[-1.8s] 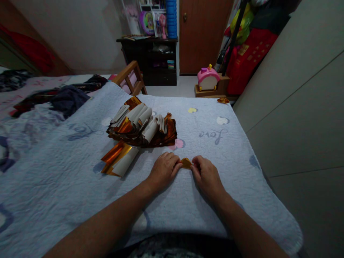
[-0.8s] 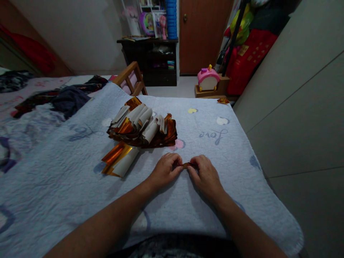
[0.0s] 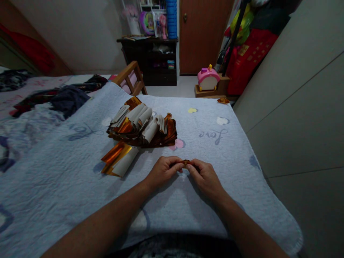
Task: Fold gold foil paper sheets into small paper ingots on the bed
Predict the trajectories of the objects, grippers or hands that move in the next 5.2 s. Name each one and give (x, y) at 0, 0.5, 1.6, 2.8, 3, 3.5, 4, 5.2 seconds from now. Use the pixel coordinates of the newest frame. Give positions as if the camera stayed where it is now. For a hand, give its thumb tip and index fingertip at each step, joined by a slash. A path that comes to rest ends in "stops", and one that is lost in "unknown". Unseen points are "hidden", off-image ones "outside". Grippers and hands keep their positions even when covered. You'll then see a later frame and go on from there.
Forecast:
left hand: (184, 165)/(186, 169) (185, 164)/(185, 171) (182, 161)/(182, 167) (183, 166)/(176, 171) (184, 170)/(178, 175) (184, 170)/(182, 175) (182, 166)/(180, 170) (181, 164)/(184, 163)
right hand: (187, 165)/(186, 171) (185, 168)/(183, 175) (188, 167)/(189, 176) (189, 166)/(191, 172) (185, 169)/(185, 173) (187, 169)/(187, 173) (194, 165)/(194, 169) (189, 165)/(182, 163)

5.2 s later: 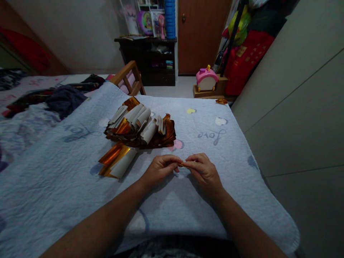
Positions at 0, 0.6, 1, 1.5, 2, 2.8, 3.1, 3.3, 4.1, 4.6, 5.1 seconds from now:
left hand: (180, 165)/(183, 164) (180, 164)/(178, 162) (183, 163)/(182, 160) (183, 163)/(182, 166) (184, 167)/(184, 171) (179, 162)/(179, 170) (180, 161)/(179, 169) (179, 161)/(180, 166) (179, 161)/(183, 162) (178, 161)/(182, 160) (178, 161)/(181, 160)
right hand: (188, 166)/(181, 164) (190, 166)/(187, 156) (185, 166)/(181, 168) (184, 166)/(181, 166) (184, 164)/(186, 168) (192, 160)/(193, 164) (194, 157)/(195, 161) (196, 155)/(196, 156) (191, 160)/(190, 162) (190, 159)/(189, 163) (188, 163)/(188, 161)

